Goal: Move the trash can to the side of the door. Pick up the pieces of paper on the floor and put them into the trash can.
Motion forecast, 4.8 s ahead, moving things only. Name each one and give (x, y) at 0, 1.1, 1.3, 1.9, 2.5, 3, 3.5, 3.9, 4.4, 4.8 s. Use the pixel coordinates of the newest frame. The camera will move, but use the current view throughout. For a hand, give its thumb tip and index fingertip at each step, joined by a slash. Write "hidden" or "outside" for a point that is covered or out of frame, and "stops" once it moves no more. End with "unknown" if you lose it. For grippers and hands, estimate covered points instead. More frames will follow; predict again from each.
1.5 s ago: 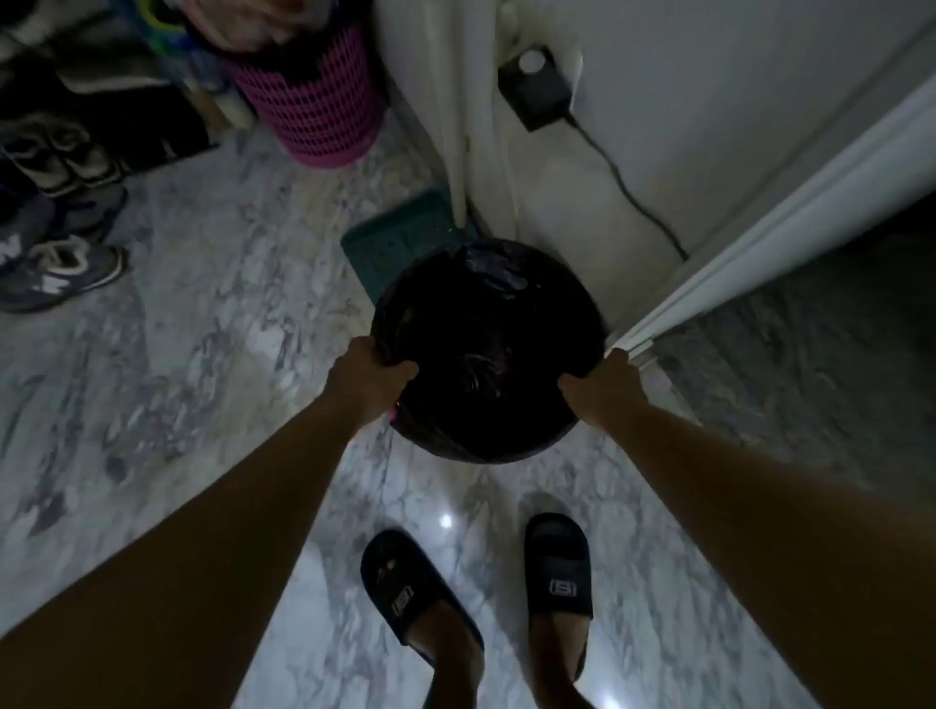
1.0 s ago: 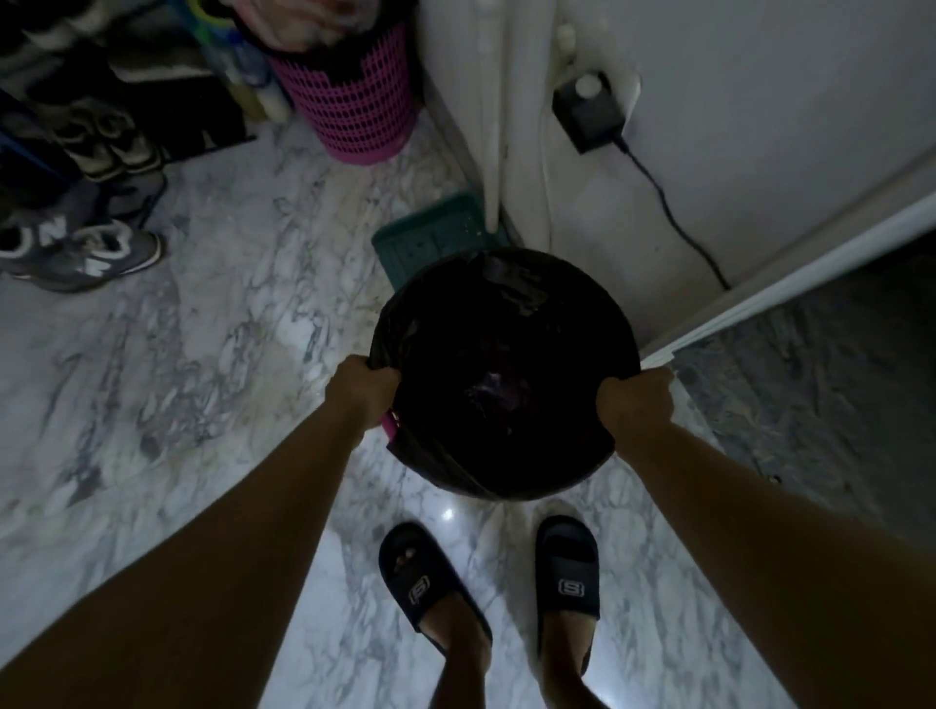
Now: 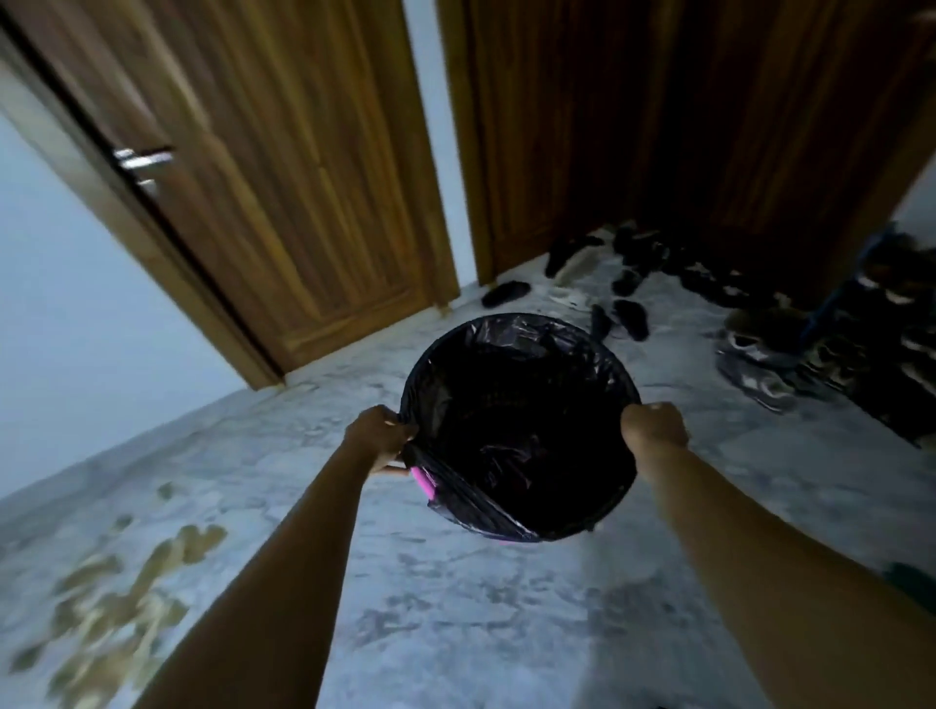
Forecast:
pink trash can with black liner: (519, 427) (292, 383) (302, 399) (331, 410) (330, 402) (313, 413) stops
left hand: (412, 432)/(406, 434) (215, 392)/(216, 397) (235, 401)/(234, 406) (285, 414)/(283, 420) (292, 411)/(284, 414) (175, 404)/(156, 418) outside outside outside outside
right hand: (635, 411)/(638, 411) (345, 341)/(347, 345) (349, 365)/(352, 371) (368, 387)/(372, 387) (343, 389)/(348, 381) (228, 376)/(223, 370) (84, 563)/(31, 567) outside outside outside

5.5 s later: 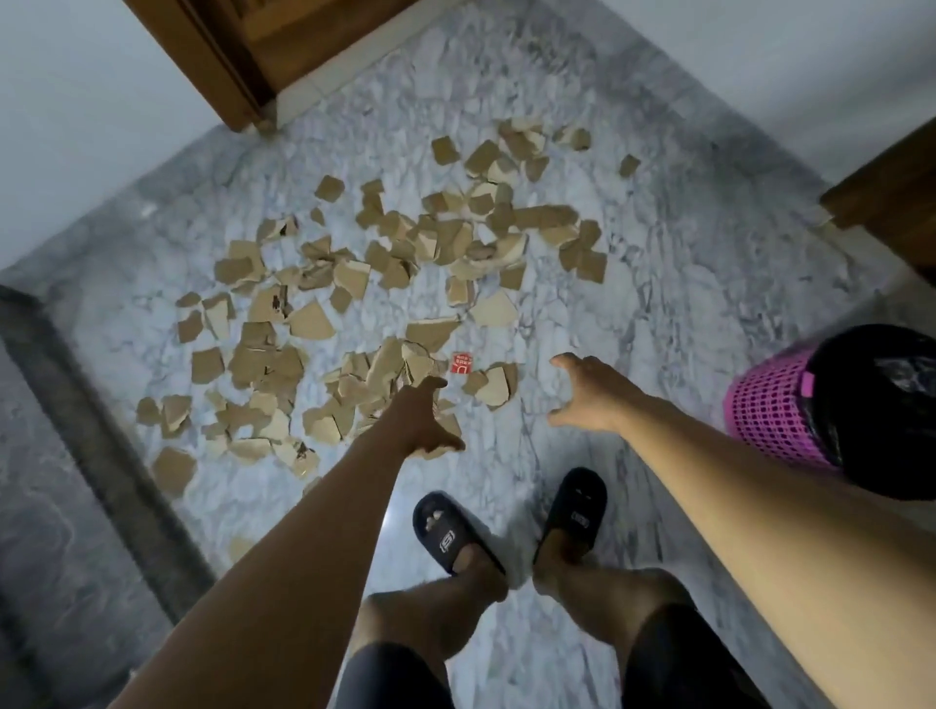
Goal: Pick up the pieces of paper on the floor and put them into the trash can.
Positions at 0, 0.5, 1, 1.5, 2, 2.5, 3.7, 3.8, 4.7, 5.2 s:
bunch of brown cardboard scraps: hidden (448, 430) (441, 428) (473, 377) (459, 354) (445, 358) (439, 374) (446, 385) (462, 394) (472, 399)
bunch of brown and white cardboard scraps: (493, 384) (490, 385) (491, 388) (525, 387) (504, 417) (492, 420) (479, 438) (477, 439) (499, 391) (503, 365)
left hand: (462, 449)/(443, 384) (447, 449)/(447, 407) (451, 418)/(446, 405) (467, 380)/(468, 362) (463, 362)/(450, 343) (448, 369)/(437, 354) (440, 385)/(435, 363) (446, 401)/(447, 372) (464, 404)/(468, 389) (468, 403)/(475, 385)
right hand: (544, 419)/(555, 355) (485, 401)/(510, 367) (483, 397)/(512, 372) (532, 387)/(538, 358) (517, 418)/(511, 386) (500, 424)/(504, 398) (487, 440)/(488, 414) (486, 442)/(488, 414) (503, 398)/(505, 381) (517, 369)/(510, 355)

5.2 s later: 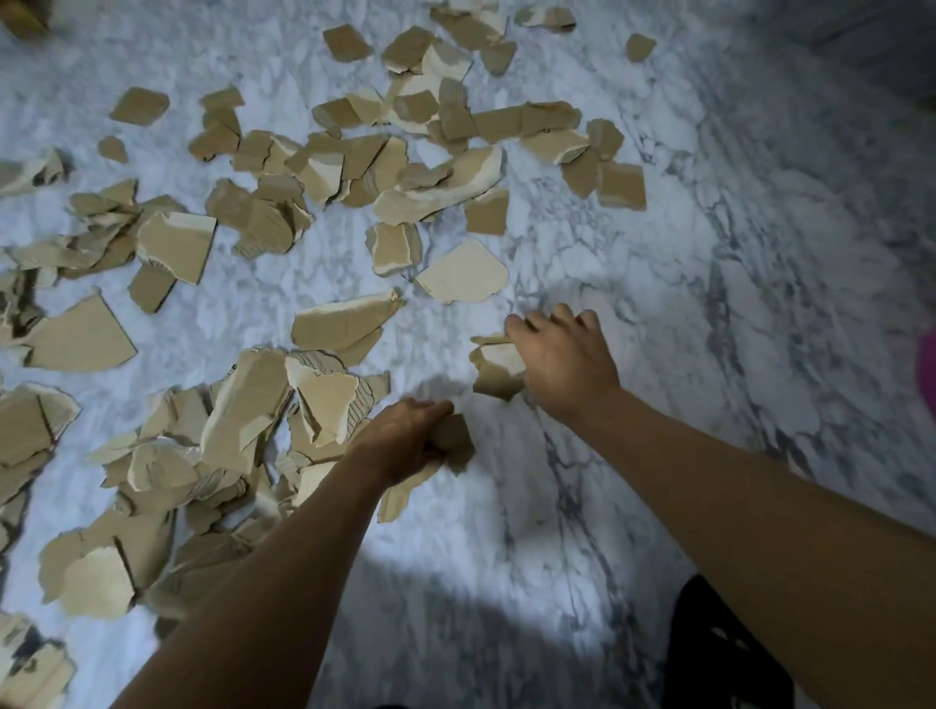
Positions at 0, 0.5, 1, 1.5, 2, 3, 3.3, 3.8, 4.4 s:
bunch of brown cardboard scraps: (443, 446) (454, 443) (478, 446) (452, 398) (365, 326) (326, 283) (333, 372) (352, 379) (320, 319)
bunch of brown and white cardboard scraps: (499, 365) (509, 357) (518, 331) (552, 330) (453, 280) (460, 406) (450, 488) (455, 487) (474, 345)
left hand: (437, 458)/(446, 415) (449, 447)/(453, 416) (470, 457)/(488, 422) (460, 403)/(442, 395) (373, 348)/(364, 307) (344, 301)/(312, 264) (336, 403)/(323, 368) (343, 408)/(333, 361) (321, 348)/(295, 329)
right hand: (538, 360)/(517, 331) (512, 362)/(510, 316) (538, 347)/(530, 310) (563, 335)/(557, 296) (436, 285)/(454, 250) (443, 398)/(440, 365) (433, 487)/(397, 434) (435, 487)/(403, 427) (457, 339)/(462, 285)

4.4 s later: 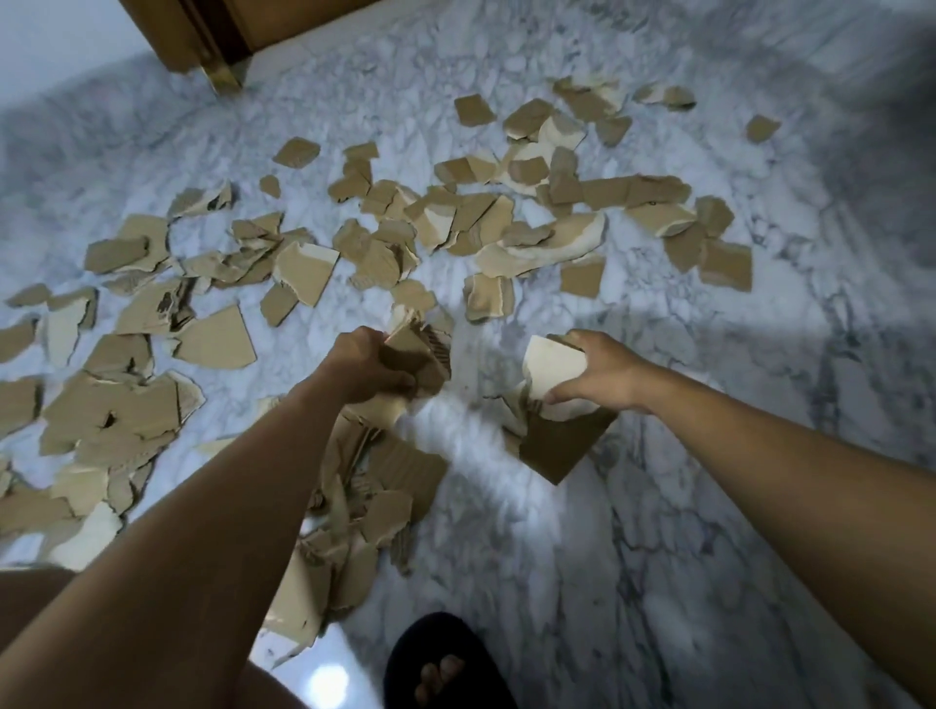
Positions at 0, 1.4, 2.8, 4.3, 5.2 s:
bunch of brown cardboard scraps: (415, 358) (437, 391) (505, 407) outside outside
bunch of brown and white cardboard scraps: (554, 406) (532, 491) (649, 449) outside outside
left hand: (412, 385)/(392, 363) (421, 402)/(413, 375) (480, 426)/(462, 423) outside outside
right hand: (539, 399)/(550, 346) (502, 473)/(512, 435) (629, 431)/(645, 394) outside outside

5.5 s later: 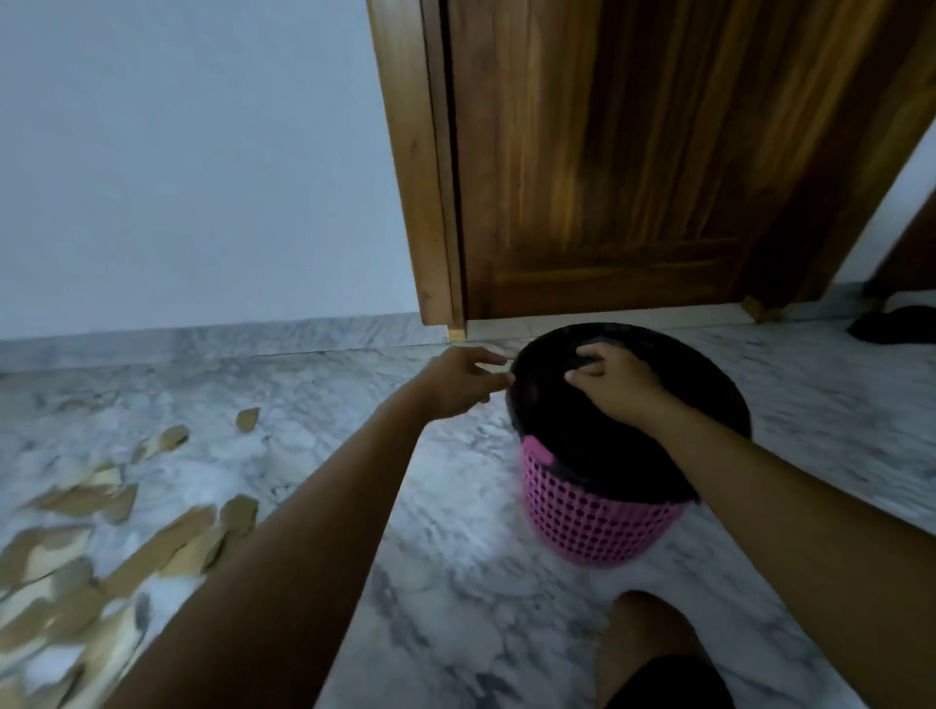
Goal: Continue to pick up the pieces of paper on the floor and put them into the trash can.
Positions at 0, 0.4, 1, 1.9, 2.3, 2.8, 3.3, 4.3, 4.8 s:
bunch of long brown cardboard scraps: (158, 551) (158, 551) (158, 551) (181, 534) (166, 522) (188, 522) (225, 547) (89, 568) (120, 454)
bunch of tan corrugated cardboard scraps: hidden hidden hidden (253, 551) (263, 541) (241, 521) (258, 492) (212, 550) (206, 423)
left hand: (516, 376)/(506, 365) (158, 495)/(164, 481) (4, 644)/(16, 635) (175, 539)/(153, 519) (158, 527)/(135, 523) (171, 531)/(155, 522) (216, 549)/(211, 533) (86, 552)/(87, 549) (117, 438)/(110, 447)
right hand: (565, 370)/(575, 351) (266, 477)/(273, 469) (142, 577)/(158, 532) (248, 542)/(267, 508) (247, 541)/(270, 527) (227, 529)/(246, 489) (237, 493)/(258, 486) (183, 566)/(231, 537) (184, 431)/(216, 413)

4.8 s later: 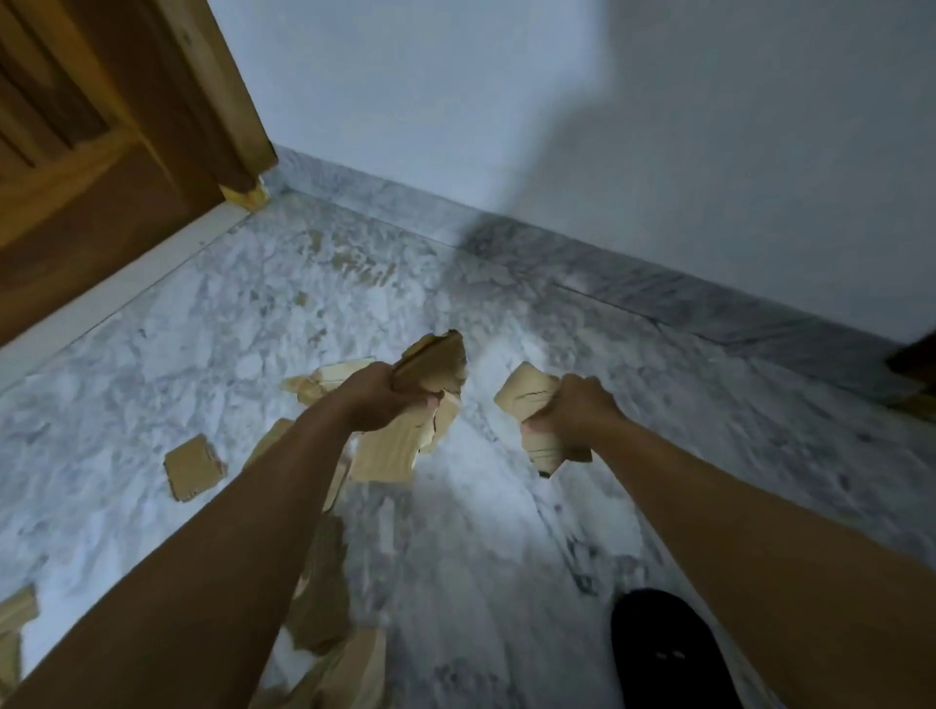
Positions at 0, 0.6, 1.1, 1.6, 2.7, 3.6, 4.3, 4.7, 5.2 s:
bunch of long brown cardboard scraps: (417, 402) (475, 367) (442, 419) (283, 449) (238, 433) (360, 423) (377, 425) (412, 390) (795, 382)
bunch of tan corrugated cardboard scraps: (540, 418) (532, 400) (531, 413) (374, 447) (378, 434) (477, 419) (478, 426) (490, 397) (861, 452)
left hand: (436, 401)/(416, 398) (476, 382)/(452, 357) (463, 426)/(441, 418) (295, 460)/(281, 460) (253, 419)/(240, 432) (352, 425)/(340, 420) (382, 413)/(366, 426) (425, 375)/(414, 377) (832, 374)/(831, 379)
right hand: (517, 427)/(548, 398) (524, 393)/(540, 377) (528, 408)/(540, 392) (367, 459)/(367, 407) (361, 451)/(378, 398) (461, 437)/(476, 414) (485, 412)/(489, 396) (474, 397)/(486, 392) (870, 424)/(873, 420)

